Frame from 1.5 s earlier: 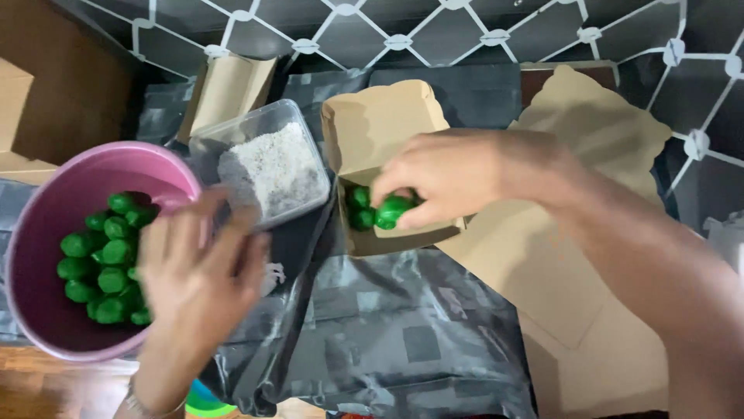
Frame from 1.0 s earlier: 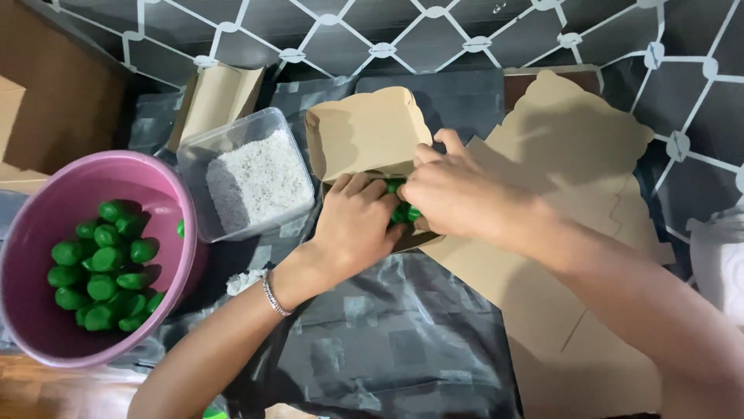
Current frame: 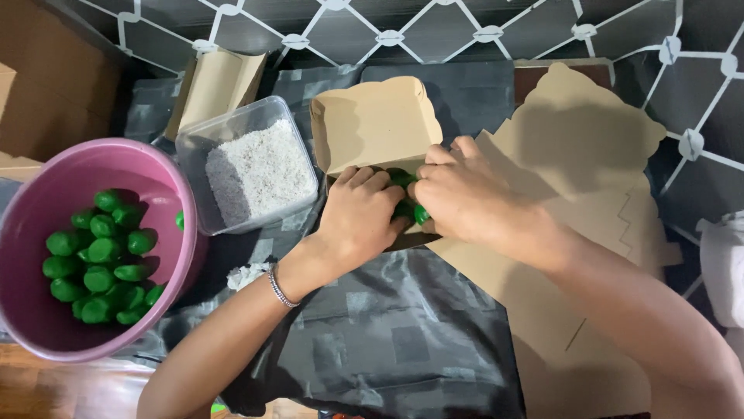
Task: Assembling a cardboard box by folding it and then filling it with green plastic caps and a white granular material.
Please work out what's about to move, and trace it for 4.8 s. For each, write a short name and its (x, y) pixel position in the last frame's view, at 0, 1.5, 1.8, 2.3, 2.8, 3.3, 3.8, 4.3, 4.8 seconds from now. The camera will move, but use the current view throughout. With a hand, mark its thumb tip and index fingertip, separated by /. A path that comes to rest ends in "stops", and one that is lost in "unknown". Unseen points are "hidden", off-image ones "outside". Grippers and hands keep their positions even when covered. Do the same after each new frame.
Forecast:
left hand: (403, 215)/(397, 197) (363, 224)/(360, 226) (330, 221)/(328, 215) (326, 243)/(319, 233) (337, 243)/(334, 243) (340, 249)/(336, 253) (337, 255)/(340, 250) (340, 251)/(340, 255) (339, 257)/(345, 258)
right hand: (430, 217)/(431, 200) (424, 206)/(421, 210) (410, 187)/(400, 190) (261, 171)/(249, 181) (255, 177)/(254, 183) (244, 160)/(262, 176) (259, 177)/(272, 178) (299, 188)/(311, 195) (359, 232)/(372, 238)

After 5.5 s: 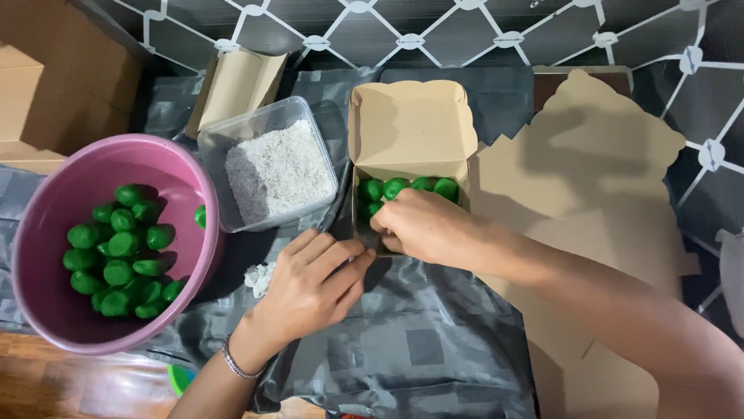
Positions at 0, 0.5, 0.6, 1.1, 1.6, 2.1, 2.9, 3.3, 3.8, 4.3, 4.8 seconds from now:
right hand: (384, 238)/(397, 241) (388, 234)/(401, 240) (397, 231)/(413, 243) (386, 233)/(397, 241) (292, 166)/(281, 175) (283, 162)/(287, 174) (292, 162)/(307, 174) (296, 178)/(305, 184) (399, 215)/(402, 230) (413, 229)/(427, 239) (401, 230)/(420, 232)

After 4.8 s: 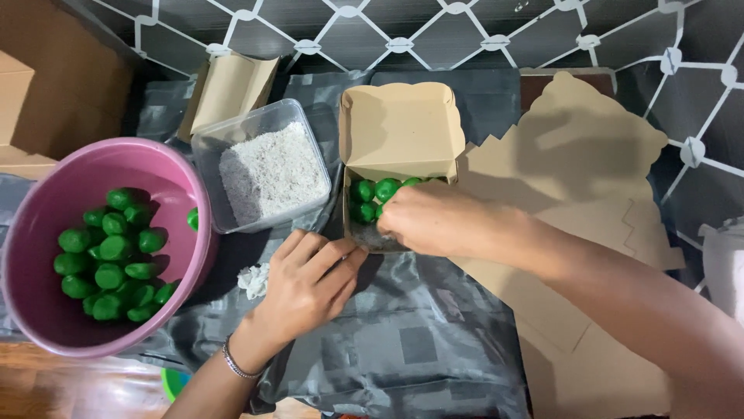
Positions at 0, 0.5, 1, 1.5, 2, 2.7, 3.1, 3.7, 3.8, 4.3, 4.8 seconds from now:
left hand: (358, 256)/(365, 254) (355, 251)/(365, 254) (357, 250)/(362, 257) (356, 251)/(362, 254) (358, 254)/(360, 253) (358, 260)/(357, 256) (358, 261)/(360, 258) (371, 274)/(385, 251) (371, 282)/(386, 253) (372, 293)/(389, 262) (369, 295)/(388, 261)
right hand: (394, 229)/(413, 231) (407, 219)/(419, 231) (384, 230)/(397, 233) (419, 228)/(421, 225) (327, 178)/(322, 190) (291, 161)/(302, 177) (300, 172)/(311, 175) (417, 229)/(418, 233) (427, 239)/(429, 237) (444, 230)/(449, 235) (400, 230)/(403, 233)

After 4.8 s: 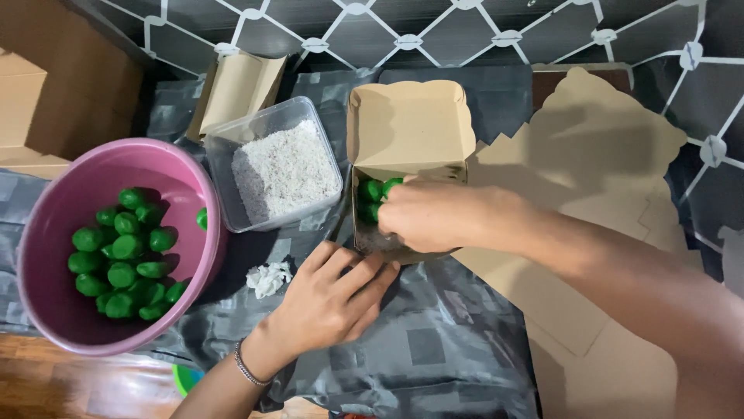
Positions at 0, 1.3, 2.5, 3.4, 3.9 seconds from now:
crumpled white tissue: (269, 278) (269, 278) (280, 272) (279, 288) (241, 276)
left hand: (377, 295)/(396, 261) (369, 264)/(375, 252) (279, 279)/(270, 255) (271, 293)/(270, 275) (239, 292)/(235, 286)
right hand: (407, 230)/(411, 233) (395, 241)/(412, 230) (406, 225)/(396, 224) (290, 289)/(284, 293) (301, 255)/(261, 244)

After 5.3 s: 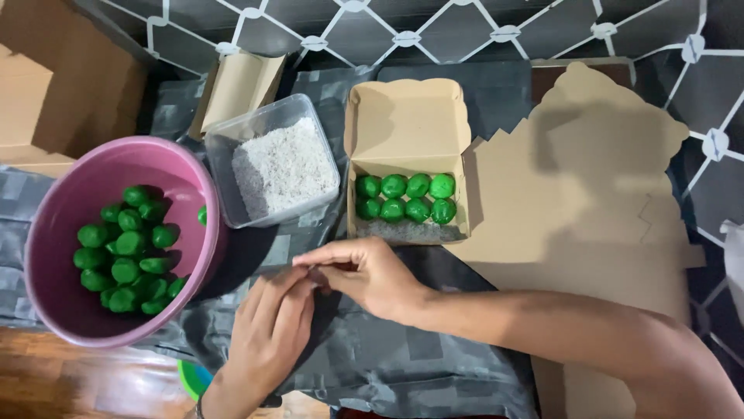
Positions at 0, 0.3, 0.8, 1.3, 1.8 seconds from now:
crumpled white tissue: (313, 276) (304, 302) (294, 300) (280, 294) (265, 294)
left hand: (307, 289)/(309, 278) (299, 304)/(294, 295) (282, 313)/(282, 296) (275, 303)/(267, 292) (277, 305)/(239, 270)
right hand: (316, 278)/(295, 263) (311, 291)/(305, 286) (301, 307)/(291, 293) (302, 303)/(280, 292) (293, 292)/(270, 280)

